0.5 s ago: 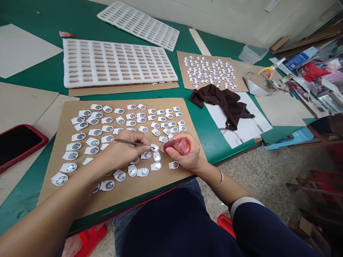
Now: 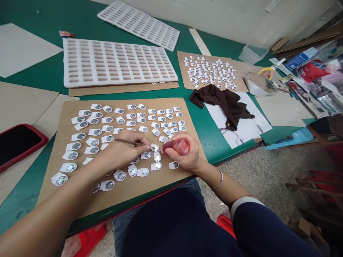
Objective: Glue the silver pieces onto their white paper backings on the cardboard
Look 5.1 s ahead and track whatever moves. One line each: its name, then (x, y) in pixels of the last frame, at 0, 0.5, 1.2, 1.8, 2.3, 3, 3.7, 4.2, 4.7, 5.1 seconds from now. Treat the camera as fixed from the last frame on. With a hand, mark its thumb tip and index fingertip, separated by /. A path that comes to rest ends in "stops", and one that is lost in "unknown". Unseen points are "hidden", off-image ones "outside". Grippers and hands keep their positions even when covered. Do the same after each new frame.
red glue squeeze bottle: (177, 146) (177, 147) (175, 147) (190, 138) (211, 120) (208, 112) (214, 120) (215, 120) stops
metal tweezers: (133, 143) (133, 143) (133, 143) (130, 143) (12, 146) (90, 160) (141, 169) (145, 172) (148, 171) (156, 175)
left hand: (152, 148)/(148, 150) (152, 147)/(148, 150) (151, 148)/(148, 150) (151, 147)/(146, 148) (57, 134)/(42, 136) unknown
right hand: (166, 150)/(173, 142) (166, 151)/(173, 142) (164, 152)/(171, 143) (189, 135)/(191, 130) (219, 111)/(216, 117) (215, 101)/(213, 108) (224, 112)/(217, 117) (224, 112)/(217, 116) (226, 112)/(220, 116) (225, 110)/(219, 112)

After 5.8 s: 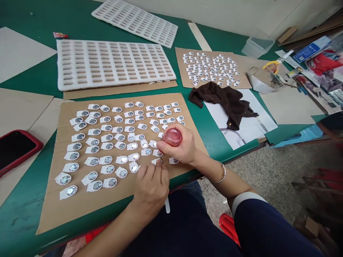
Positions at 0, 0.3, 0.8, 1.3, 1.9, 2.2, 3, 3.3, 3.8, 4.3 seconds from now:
red glue squeeze bottle: (171, 138) (170, 140) (170, 140) (171, 139) (171, 137) (171, 136) (173, 136) (173, 136) (173, 139) (183, 152)
metal tweezers: (165, 186) (165, 186) (165, 186) (165, 186) (164, 186) (164, 185) (163, 186) (160, 186) (146, 166) (137, 145)
left hand: (164, 169)/(168, 170) (163, 169)/(167, 169) (163, 169)/(167, 168) (164, 169)/(165, 168) (163, 169)/(165, 169) (163, 169)/(165, 168) (163, 167)/(166, 172) (162, 167)/(164, 175) (157, 160)/(158, 164) (154, 151)/(151, 153)
right hand: (156, 144)/(166, 134) (155, 146)/(164, 135) (155, 146)/(164, 136) (155, 144)/(165, 135) (155, 143)/(164, 134) (156, 141)/(165, 133) (157, 140)/(168, 132) (159, 141)/(168, 133) (157, 147)/(167, 136) (171, 156)/(180, 147)

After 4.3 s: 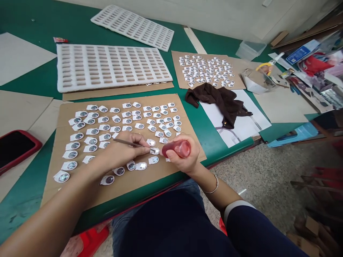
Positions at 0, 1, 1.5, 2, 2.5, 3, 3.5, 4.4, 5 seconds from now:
red glue squeeze bottle: (177, 149) (175, 149) (176, 148) (176, 148) (178, 147) (178, 146) (177, 146) (189, 131) (179, 127)
metal tweezers: (133, 144) (132, 146) (133, 147) (132, 147) (132, 147) (132, 147) (132, 148) (127, 182) (136, 187)
left hand: (151, 150)/(148, 152) (151, 152)/(148, 153) (152, 152)/(148, 153) (152, 152)/(148, 153) (152, 151)/(148, 153) (152, 151)/(148, 153) (152, 152)/(149, 154) (147, 168)/(147, 168) (150, 170)/(152, 171)
right hand: (166, 153)/(174, 144) (164, 151)/(172, 143) (165, 149)/(174, 143) (165, 149)/(174, 142) (167, 147)/(175, 142) (168, 146)/(175, 142) (167, 145)/(175, 141) (193, 124)/(191, 120) (174, 124)/(178, 117)

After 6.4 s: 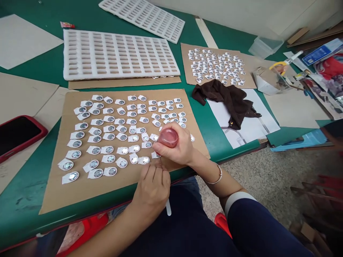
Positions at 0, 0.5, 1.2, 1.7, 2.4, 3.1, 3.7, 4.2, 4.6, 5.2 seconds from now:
red glue squeeze bottle: (167, 139) (166, 140) (166, 139) (166, 137) (168, 137) (187, 148) (178, 151) stops
metal tweezers: (165, 188) (166, 188) (166, 188) (165, 187) (164, 187) (142, 153) (138, 150) stops
left hand: (162, 173)/(166, 169) (161, 174)/(167, 171) (161, 174)/(168, 170) (162, 172)/(166, 169) (161, 171)/(166, 170) (155, 156)/(153, 162) (155, 155)/(152, 158) stops
right hand: (150, 150)/(161, 135) (150, 149)/(159, 135) (149, 147)/(159, 135) (150, 143)/(159, 133) (155, 141)/(163, 133) (178, 148)/(185, 139) (165, 155)/(174, 144) (166, 154)/(175, 144) stops

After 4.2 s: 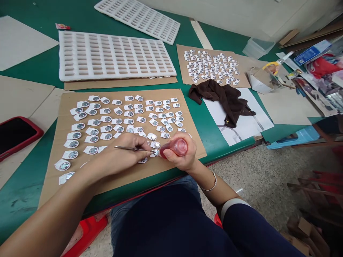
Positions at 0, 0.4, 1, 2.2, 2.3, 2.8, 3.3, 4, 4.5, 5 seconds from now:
red glue squeeze bottle: (175, 148) (175, 147) (176, 147) (177, 145) (177, 145) (177, 145) (177, 145) (177, 146) (182, 146) (207, 113)
metal tweezers: (134, 149) (134, 149) (134, 150) (133, 149) (133, 149) (133, 150) (134, 150) (133, 150) (134, 150) (149, 166)
left hand: (152, 153)/(150, 157) (152, 153)/(148, 157) (151, 153)/(149, 157) (151, 153)/(148, 157) (151, 153)/(148, 158) (151, 153)/(148, 158) (151, 153)/(149, 157) (152, 153)/(149, 158) (151, 152)/(149, 157) (167, 159)/(167, 158)
right hand: (163, 152)/(172, 142) (162, 151)/(172, 141) (164, 150)/(174, 141) (166, 146)/(175, 139) (166, 145)/(174, 139) (165, 145)/(174, 139) (165, 146)/(175, 139) (164, 149)/(174, 141) (173, 146)/(180, 138) (217, 102)/(206, 103)

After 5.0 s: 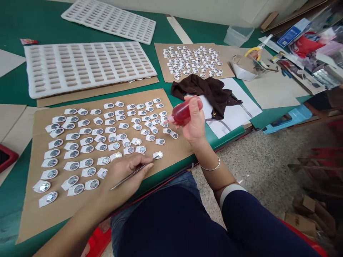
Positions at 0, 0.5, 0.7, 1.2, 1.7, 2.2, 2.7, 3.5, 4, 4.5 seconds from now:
red glue squeeze bottle: (185, 111) (184, 113) (183, 114) (167, 132) (161, 135) (160, 136) (160, 135) (161, 134) (162, 133) (164, 133)
metal tweezers: (133, 174) (136, 174) (136, 174) (158, 186) (164, 188) (164, 188) (164, 188) (163, 188) (158, 187) hidden
left hand: (151, 164)/(152, 163) (153, 163)/(153, 161) (153, 162)/(154, 162) (158, 170)/(161, 179) (163, 171)/(166, 172) (163, 171)/(166, 171) (163, 171)/(166, 171) (162, 172)/(166, 172) (158, 170)/(162, 179) unknown
right hand: (191, 99)/(184, 100) (178, 108)/(180, 104) (177, 110)/(177, 105) (154, 135)/(160, 133) (146, 146)/(155, 138) (145, 147)/(155, 138) (146, 145)/(153, 137) (146, 143)/(154, 135) (148, 141)/(154, 134) (150, 142)/(157, 134)

